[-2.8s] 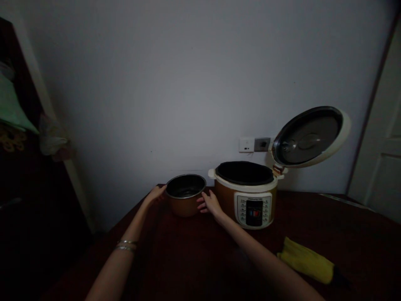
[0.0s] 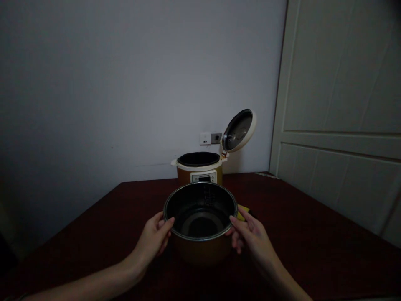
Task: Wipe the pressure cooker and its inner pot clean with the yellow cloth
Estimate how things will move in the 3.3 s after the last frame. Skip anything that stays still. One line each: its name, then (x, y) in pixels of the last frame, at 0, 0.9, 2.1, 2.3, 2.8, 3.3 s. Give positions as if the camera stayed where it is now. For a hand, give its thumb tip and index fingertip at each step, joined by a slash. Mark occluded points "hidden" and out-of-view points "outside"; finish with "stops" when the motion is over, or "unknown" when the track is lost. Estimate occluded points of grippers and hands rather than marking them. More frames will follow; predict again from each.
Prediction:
inner pot with black interior: (200, 222) (205, 222) (207, 226) (207, 226) (207, 229) (211, 230)
yellow cloth: (242, 212) (242, 212) (242, 212) (247, 197) (207, 191) (208, 232)
left hand: (178, 215)/(174, 218) (184, 219)/(180, 220) (174, 194)/(174, 197) (184, 182)/(179, 188) (193, 190)/(187, 194) (198, 188)/(194, 194)
right hand: (229, 216)/(231, 204) (233, 220)/(234, 207) (248, 212)/(240, 204) (254, 201)/(248, 194) (219, 196)/(209, 189) (217, 236)/(210, 237)

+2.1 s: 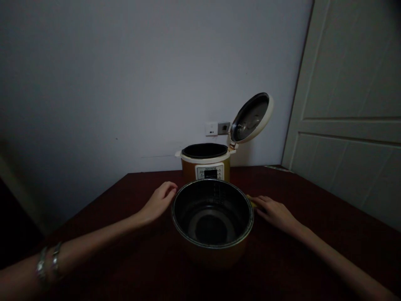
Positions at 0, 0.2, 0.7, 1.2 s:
yellow cloth: (252, 201) (258, 193) (214, 187) (214, 229)
left hand: (177, 189)/(178, 191) (188, 176)/(183, 182) (198, 184)/(192, 188) (203, 181)/(199, 187)
right hand: (259, 208)/(250, 199) (266, 198)/(259, 189) (228, 193)/(216, 185) (224, 234)/(217, 234)

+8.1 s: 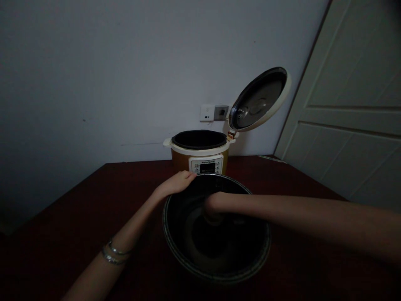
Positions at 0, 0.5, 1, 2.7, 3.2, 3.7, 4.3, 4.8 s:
inner pot with black interior: (216, 232) (216, 232) (216, 232) (219, 233) (217, 230) (218, 230) (222, 229) (224, 236)
yellow cloth: hidden hidden (206, 235) hidden (201, 249) (252, 238) (184, 232) (184, 228)

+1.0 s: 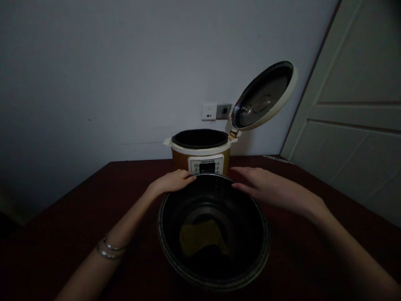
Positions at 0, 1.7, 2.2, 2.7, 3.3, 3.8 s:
yellow cloth: (202, 237) hidden (196, 251) (248, 244) (174, 234) (177, 229)
right hand: (234, 184)/(230, 177) (245, 193)/(238, 198) (244, 188)/(239, 192) (245, 190)/(241, 194) (243, 191)/(237, 193) (211, 243)/(189, 243)

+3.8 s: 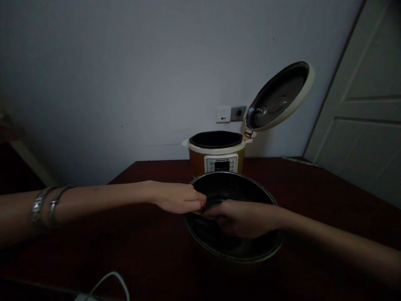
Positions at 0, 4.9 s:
inner pot with black interior: (234, 223) (226, 219)
yellow cloth: (197, 211) (222, 241)
left hand: (203, 206)/(199, 218) (207, 173)/(206, 182)
right hand: (227, 227)/(207, 226) (200, 227)/(200, 236)

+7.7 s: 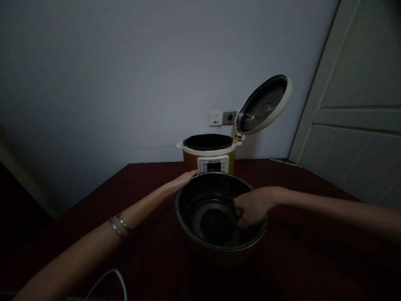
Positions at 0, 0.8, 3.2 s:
yellow cloth: (238, 213) (232, 191) hidden
right hand: (241, 228)/(248, 231) (246, 199)/(242, 198) unknown

